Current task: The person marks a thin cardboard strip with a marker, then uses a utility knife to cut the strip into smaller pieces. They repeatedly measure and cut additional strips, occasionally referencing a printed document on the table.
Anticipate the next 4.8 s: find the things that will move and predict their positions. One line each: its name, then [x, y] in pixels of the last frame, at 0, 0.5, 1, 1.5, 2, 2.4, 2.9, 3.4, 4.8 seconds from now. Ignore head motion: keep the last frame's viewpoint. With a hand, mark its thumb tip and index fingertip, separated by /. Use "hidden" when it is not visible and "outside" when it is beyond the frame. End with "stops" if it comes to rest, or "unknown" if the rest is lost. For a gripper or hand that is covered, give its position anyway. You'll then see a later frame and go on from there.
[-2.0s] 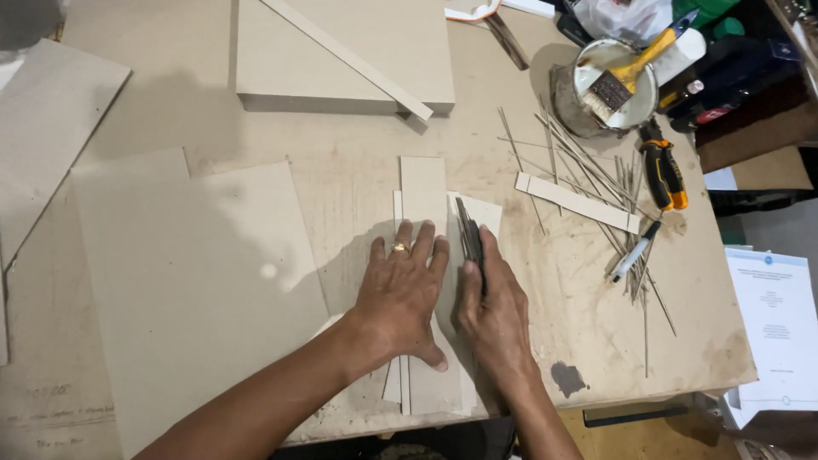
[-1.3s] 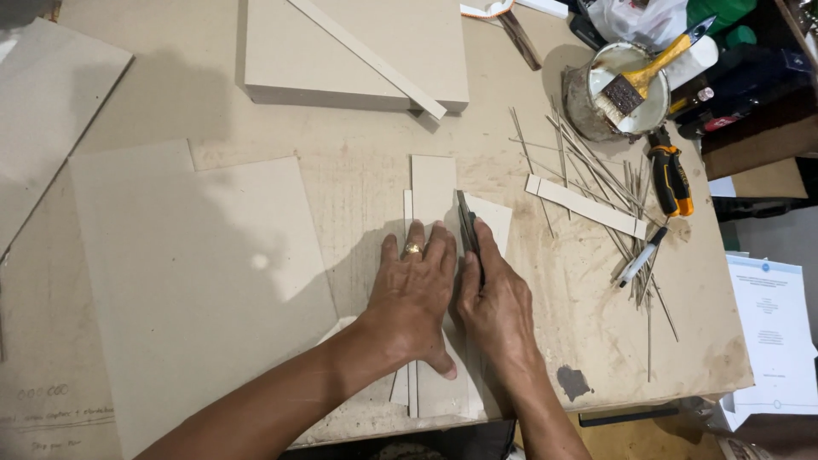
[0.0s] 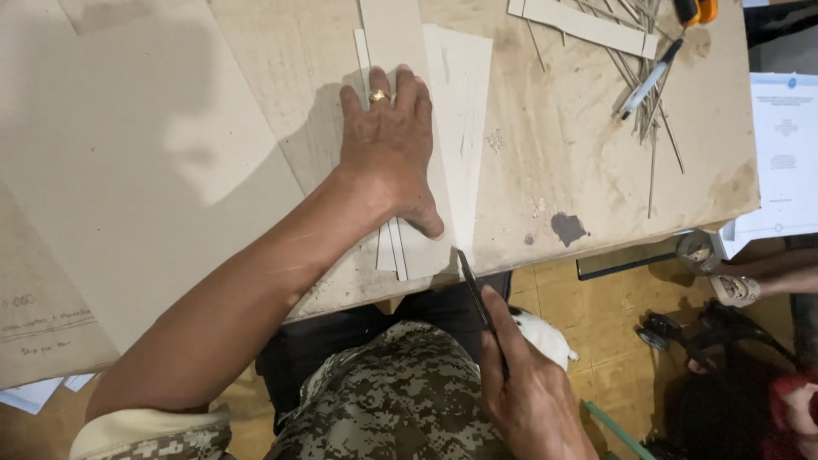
dark utility knife: [481, 307] [484, 316] [451, 93] [435, 72] [446, 107] [475, 267] [493, 324] [456, 90] [479, 297]
right hand: [481, 342]/[485, 286] [487, 370]/[493, 315] [455, 141]/[460, 93] [443, 106]/[445, 62] [452, 131]/[444, 90] [477, 302]/[479, 249] [505, 368]/[502, 310] [459, 130]/[460, 78] [481, 341]/[485, 280]

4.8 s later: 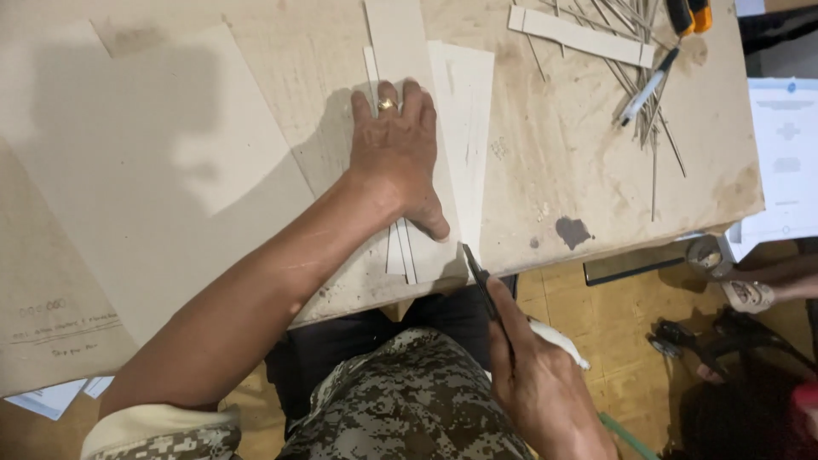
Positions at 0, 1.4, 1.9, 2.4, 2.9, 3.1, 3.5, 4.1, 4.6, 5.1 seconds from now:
dark utility knife: [486, 294] [445, 90] [459, 122] [539, 221] [540, 272] [537, 280] [505, 221] [503, 180] stops
long thin cardboard strip: hidden hidden [466, 223] [466, 223] [504, 186] [496, 187] [339, 157] [332, 204] [335, 255] [338, 312]
left hand: [443, 244]/[425, 104] [438, 237]/[422, 104] [443, 239]/[422, 104] [439, 247]/[425, 100] [445, 240]/[418, 108] [474, 242]/[475, 189] [376, 229]/[372, 223] [365, 226]/[376, 249] [364, 230]/[367, 242] [315, 342]/[309, 316]
right hand: [488, 336]/[491, 277] [452, 115]/[449, 73] [453, 136]/[448, 96] [518, 265]/[543, 227] [499, 304]/[516, 293] [498, 311]/[515, 306] [536, 262]/[546, 224] [801, 221]/[808, 200] [768, 250]/[771, 236] [355, 352]/[342, 302]

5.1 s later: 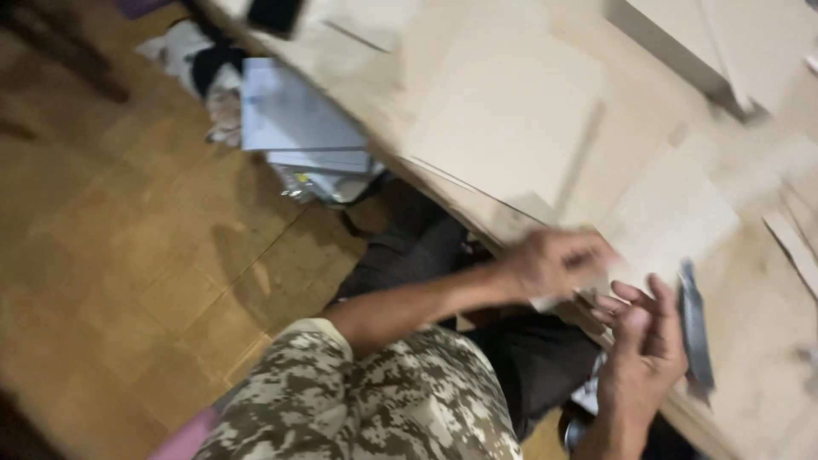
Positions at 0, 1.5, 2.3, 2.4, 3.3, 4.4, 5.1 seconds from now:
long thin cardboard strip: [594, 281] [614, 274] [591, 275] [591, 275] [450, 238] [521, 262] [533, 284]
printed document with blue header: hidden [373, 122] [350, 138] [354, 135] [370, 147] [468, 155] [482, 178]
printed document with blue header: hidden hidden [366, 72] [366, 72] [366, 72] [373, 116] [385, 117]
left hand: [607, 273]/[615, 259] [327, 95]/[309, 94] [330, 160]/[326, 161] [332, 156]/[329, 163] [354, 183]/[351, 168] [374, 178]/[364, 166] [378, 157]/[380, 167]
right hand: [638, 305]/[650, 278] [620, 234]/[617, 243] [611, 230]/[609, 235] [608, 231]/[607, 233] [421, 171]/[427, 185] [531, 231]/[522, 232] [520, 264]/[520, 270]

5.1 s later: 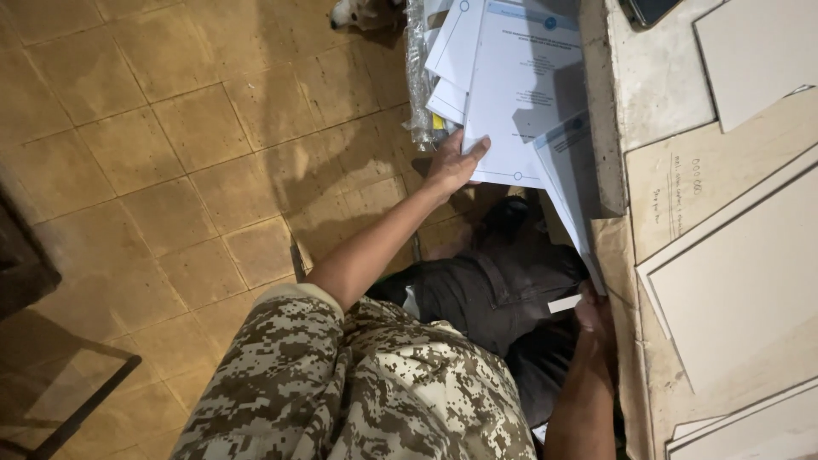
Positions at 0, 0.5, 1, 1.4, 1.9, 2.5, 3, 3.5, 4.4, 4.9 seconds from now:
long thin cardboard strip: [566, 303] [569, 300] [568, 285] [569, 275] [535, 207] [525, 148] [564, 192] [645, 358] outside outside
printed document with blue header: [571, 179] [569, 174] [567, 150] [565, 142] [543, 77] [529, 38] hidden hidden hidden hidden
printed document with blue header: [527, 93] [529, 89] [524, 95] [523, 96] [416, 144] [395, 118] [487, 98] [522, 90] [498, 55] [499, 92]
left hand: [488, 135]/[480, 141] [490, 134]/[482, 142] [500, 136]/[491, 147] [503, 138]/[492, 146] [378, 187]/[355, 168] [353, 170]/[346, 161] [439, 144]/[431, 128] [488, 112]/[462, 82] [473, 73]/[464, 30] [634, 229]/[646, 220]
right hand: [563, 280]/[561, 287] [586, 288]/[590, 294] [595, 270]/[605, 271] [593, 259]/[594, 261] [563, 191]/[563, 196] [491, 134]/[492, 132] [550, 216]/[541, 208] [602, 322]/[552, 309] unknown

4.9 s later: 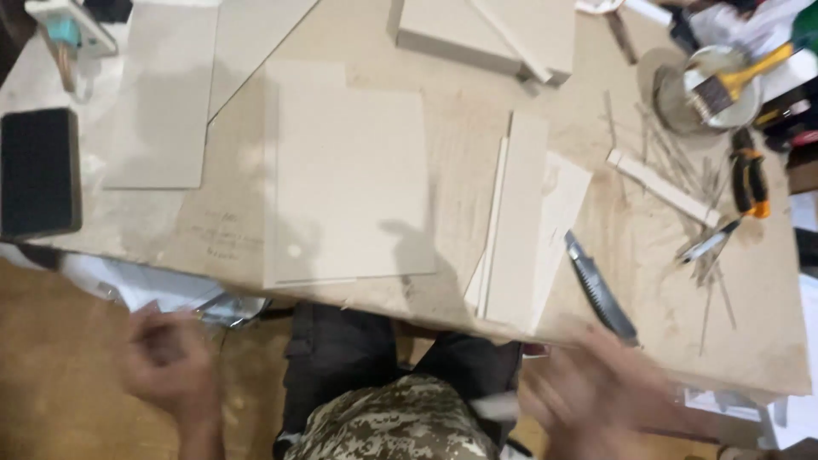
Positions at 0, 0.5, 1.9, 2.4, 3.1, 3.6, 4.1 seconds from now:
dark utility knife: [601, 291] [601, 291] [631, 268] [640, 266] [668, 274] stops
grey marker with black cap: [709, 241] [709, 241] [709, 241] [709, 241] [755, 222] [572, 293] [586, 294]
long thin cardboard strip: [501, 408] [559, 282] [532, 2] stops
left hand: [178, 315]/[167, 309] [501, 338]/[495, 337] unknown
right hand: [559, 315]/[526, 321] [548, 279]/[498, 265] [624, 266]/[640, 262] [631, 268]/[645, 260] [759, 238]/[781, 216] [558, 299]/[560, 270] [541, 301]/[559, 271]

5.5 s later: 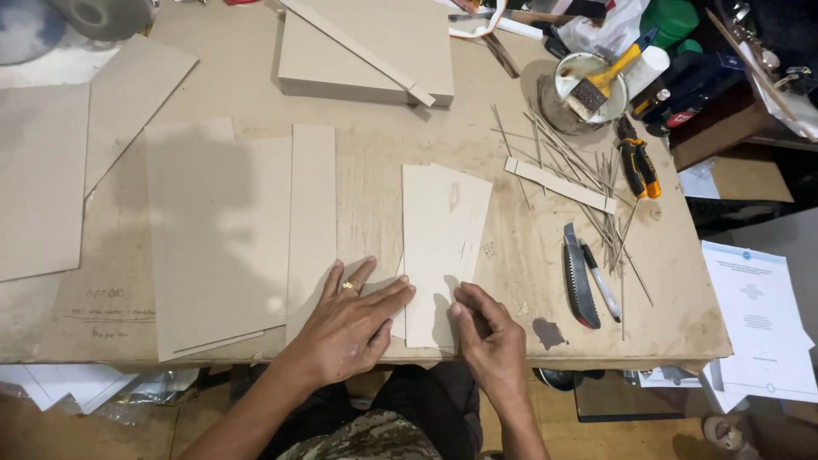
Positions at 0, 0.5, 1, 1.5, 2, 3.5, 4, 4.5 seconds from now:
short cardboard strip with black marks: [560, 185] [560, 185] [560, 185] [544, 167] [501, 291] [520, 309] stops
left hand: [386, 325]/[414, 290] [385, 333]/[417, 293] [411, 334]/[422, 298] [411, 322]/[420, 290] [418, 346]/[416, 295] [413, 343]/[422, 293] stops
right hand: [454, 312]/[463, 285] [468, 303]/[465, 290] [547, 230]/[546, 211] [555, 173]/[544, 157] [492, 305]/[484, 275] [478, 321]/[473, 304] stops

